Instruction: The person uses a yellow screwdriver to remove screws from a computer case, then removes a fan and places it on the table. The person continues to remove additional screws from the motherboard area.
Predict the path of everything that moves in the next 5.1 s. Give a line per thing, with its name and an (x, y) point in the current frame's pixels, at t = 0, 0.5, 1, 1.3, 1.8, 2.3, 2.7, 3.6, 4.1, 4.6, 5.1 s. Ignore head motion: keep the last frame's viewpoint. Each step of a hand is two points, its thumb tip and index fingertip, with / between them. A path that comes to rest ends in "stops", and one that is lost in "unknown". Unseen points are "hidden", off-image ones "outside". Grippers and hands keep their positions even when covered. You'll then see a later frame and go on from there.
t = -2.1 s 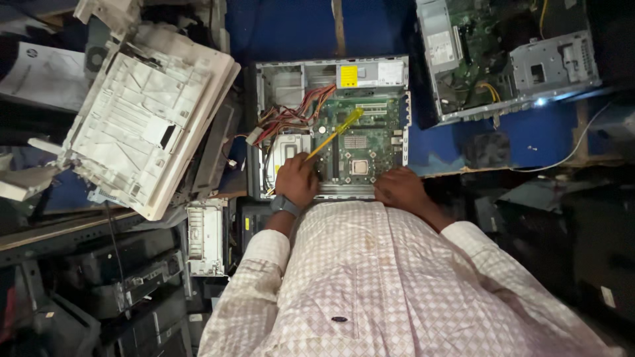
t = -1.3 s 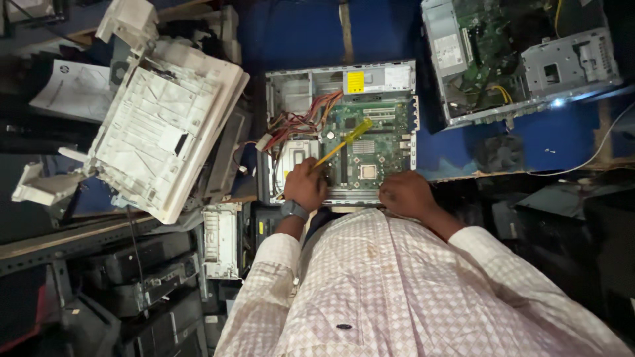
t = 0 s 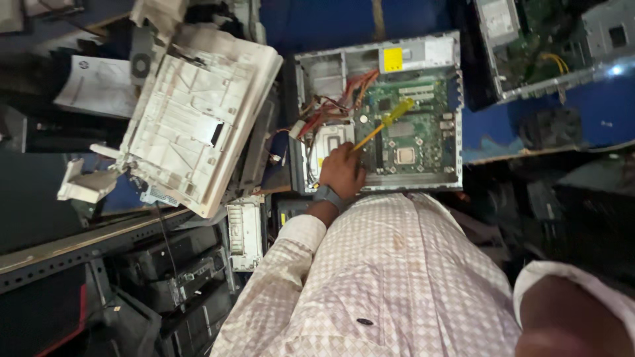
right hand: outside/(482, 350) outside (454, 177)/(486, 193) (424, 157)/(433, 159) (424, 157)/(426, 153) (425, 158)/(428, 155) (424, 158)/(426, 156) (418, 158)/(422, 156) stops

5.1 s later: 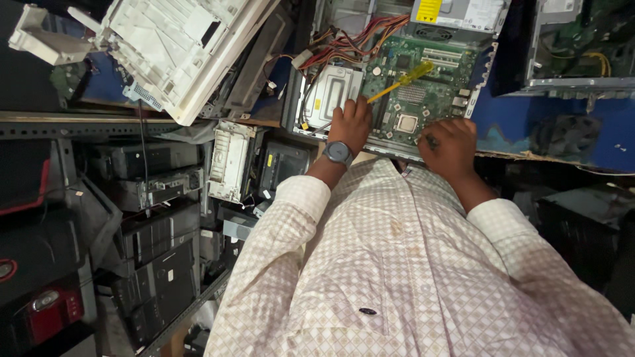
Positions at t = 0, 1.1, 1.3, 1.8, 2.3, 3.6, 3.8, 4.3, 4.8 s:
yellow screwdriver: (397, 85) (398, 86) (397, 86) (400, 88) (407, 90) (415, 87) (418, 89) (404, 84) (483, 166)
small silver screw: (626, 155) (626, 155) (626, 155) (626, 155) (626, 155) (626, 155) outside hidden hidden
left hand: (365, 119)/(365, 105) (365, 120)/(366, 105) (364, 121)/(366, 106) (366, 122)/(369, 109) (372, 125)/(376, 113) (374, 129)/(387, 112) (376, 128)/(390, 113) (382, 133)/(381, 117) (427, 169)/(436, 149)
right hand: (421, 138)/(425, 137) (423, 138)/(426, 139) (423, 138)/(427, 140) (423, 142)/(429, 122) (432, 145)/(437, 137) outside outside outside (454, 175)/(460, 165)

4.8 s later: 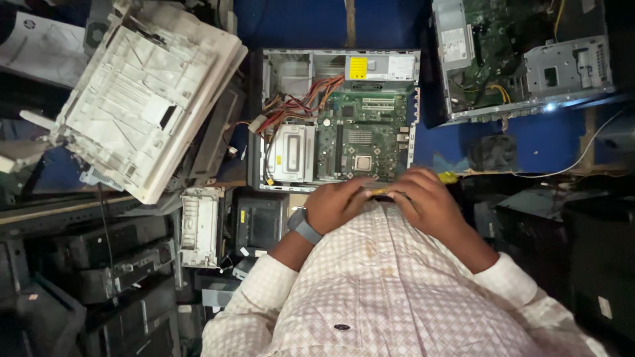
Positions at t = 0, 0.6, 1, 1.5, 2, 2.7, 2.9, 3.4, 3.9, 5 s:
yellow screwdriver: (412, 185) (394, 190) (378, 213) (420, 204) (421, 197) (424, 198) (424, 199) (424, 199) (424, 200) (411, 213)
small silver screw: hidden hidden hidden (307, 144) (320, 147) (324, 146) (324, 147) (326, 146) (327, 150) hidden
left hand: (369, 197)/(372, 179) (336, 199)/(338, 195) (322, 189)/(326, 188) (289, 145)/(290, 137) (306, 147)/(310, 140) (313, 145)/(317, 138) (314, 145)/(318, 138) (313, 145)/(316, 139) (315, 148)/(317, 143) (310, 190)/(316, 186)
right hand: (392, 198)/(394, 188) (338, 203)/(340, 195) (370, 223)/(382, 216) (422, 217)/(432, 207) (430, 210)/(441, 199) (434, 214)/(442, 202) (433, 214)/(442, 202) (434, 213)/(443, 202) (435, 216)/(443, 205) (430, 219)/(440, 210)

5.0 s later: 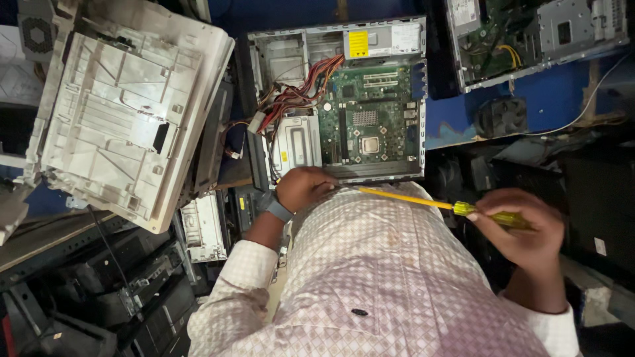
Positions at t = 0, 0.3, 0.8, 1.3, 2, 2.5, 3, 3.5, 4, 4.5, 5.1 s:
yellow screwdriver: (446, 206) (440, 198) (437, 199) (448, 195) (462, 205) (471, 204) (467, 197) (461, 174) (416, 129) (397, 107) (393, 105)
left hand: (331, 188)/(337, 182) (338, 195)/(346, 190) (349, 192)/(356, 185) (362, 188)/(364, 182) (372, 186)/(371, 180) (329, 85)/(338, 64) (321, 92)/(336, 80) (321, 111)/(332, 88) (322, 125)/(319, 101) stops
right hand: (473, 215)/(484, 206) (477, 210)/(494, 190) (464, 213)/(475, 192) (478, 208)/(497, 186) (467, 216)/(492, 198) (481, 216)/(507, 201) (482, 206)/(505, 194) (481, 183)/(510, 171) (429, 135)/(452, 120) (406, 109)/(424, 89) (401, 107)/(415, 87)

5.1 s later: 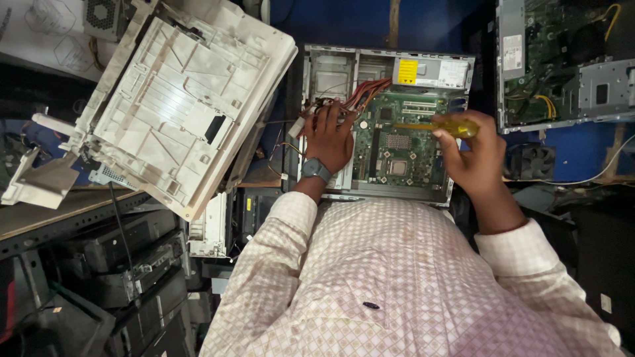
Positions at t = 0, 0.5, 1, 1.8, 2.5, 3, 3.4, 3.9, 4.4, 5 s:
yellow screwdriver: (432, 127) (429, 125) (426, 125) (424, 127) (418, 131) (419, 134) (420, 134) (421, 133) (421, 128) (407, 110)
left hand: (349, 134)/(352, 113) (349, 134)/(353, 112) (349, 133)/(352, 112) (349, 134)/(353, 112) (350, 134)/(354, 112) (349, 134)/(352, 111) (350, 134)/(353, 111) (350, 133)/(354, 111) (349, 133)/(352, 113) (417, 120)/(411, 106)
right hand: (439, 130)/(456, 113) (435, 127)/(454, 112) (431, 129)/(450, 113) (429, 130)/(448, 114) (410, 139)/(433, 120) (414, 140)/(438, 123) (415, 140)/(437, 124) (414, 139)/(436, 122) (399, 121)/(440, 132) (426, 103)/(423, 114)

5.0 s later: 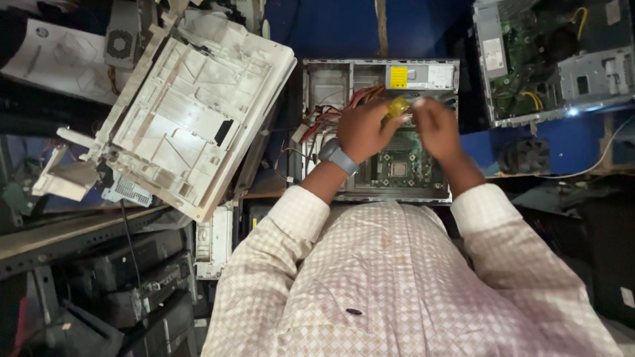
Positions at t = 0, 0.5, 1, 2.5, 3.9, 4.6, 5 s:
yellow screwdriver: (395, 109) (392, 110) (395, 114) (409, 111) (413, 114) (408, 127) (408, 124)
left hand: (405, 118)/(399, 105) (407, 117)/(403, 106) (414, 118)/(409, 106) (407, 123)/(408, 110) (402, 125)/(403, 99) (408, 134)/(423, 99) (404, 124)/(414, 112)
right hand: (414, 103)/(413, 115) (384, 126)/(389, 122) (384, 128)/(387, 126) (395, 115)/(429, 112) (414, 128)/(421, 106) (437, 146)/(409, 122) (423, 131)/(409, 112)

